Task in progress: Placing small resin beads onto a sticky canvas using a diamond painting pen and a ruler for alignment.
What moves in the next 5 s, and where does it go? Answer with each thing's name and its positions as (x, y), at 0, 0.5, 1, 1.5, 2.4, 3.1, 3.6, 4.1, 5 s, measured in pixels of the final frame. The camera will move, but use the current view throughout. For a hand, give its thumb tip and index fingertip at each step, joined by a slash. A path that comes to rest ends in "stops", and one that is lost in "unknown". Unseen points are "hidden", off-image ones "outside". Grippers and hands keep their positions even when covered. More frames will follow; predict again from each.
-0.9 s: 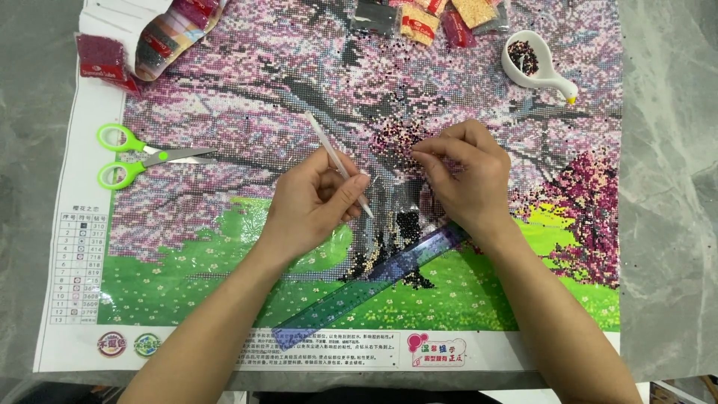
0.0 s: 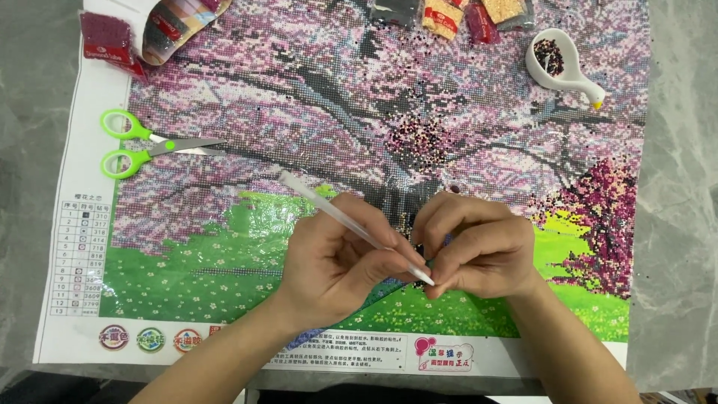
translucent white diamond painting pen: (357, 228) (367, 229) (379, 223) (380, 227) (405, 242) (398, 240) (398, 240) (399, 238) (352, 172)
left hand: (401, 261)/(393, 243) (409, 266)/(401, 246) (409, 256)/(405, 242) (411, 263)/(409, 250) (434, 278)/(425, 269) (432, 280)/(423, 265) (433, 280)/(423, 264) (427, 272)/(419, 260) (379, 195)/(366, 189)
right hand: (436, 293)/(432, 280) (433, 297)/(430, 282) (438, 307)/(435, 290) (438, 310)/(437, 290) (443, 321)/(437, 288) (446, 322)/(439, 290) (446, 319)/(439, 286) (458, 310)/(453, 278) (394, 282)/(391, 230)

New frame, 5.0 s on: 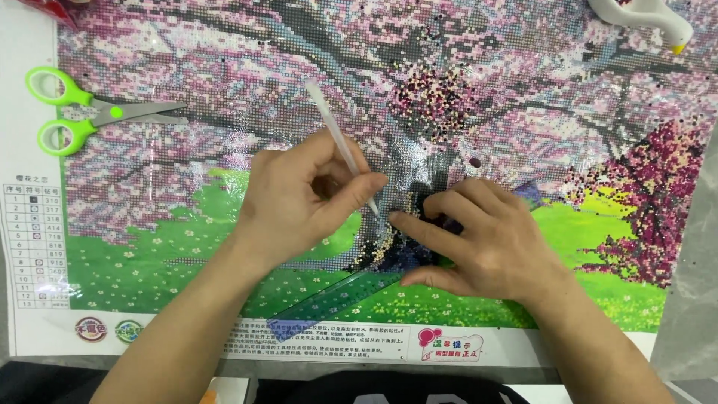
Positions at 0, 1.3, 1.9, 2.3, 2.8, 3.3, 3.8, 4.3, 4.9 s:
translucent white diamond painting pen: (344, 150) (346, 153) (353, 158) (355, 158) (353, 155) (354, 156) (362, 170) (373, 177) (380, 204)
left hand: (379, 180)/(364, 172) (383, 186)/(370, 181) (387, 191)/(373, 184) (390, 191)/(376, 181) (388, 188)/(378, 179) (391, 188)/(379, 178) (401, 195)/(389, 189) (414, 193)/(398, 189) (424, 203)/(406, 197)
right hand: (397, 283)/(395, 219) (402, 274)/(412, 199) (423, 260)/(433, 188) (466, 261)/(471, 202) (482, 312)/(481, 250) (445, 320)/(432, 246) (423, 282)/(435, 212) (421, 264)/(434, 207) (417, 271)/(432, 214)

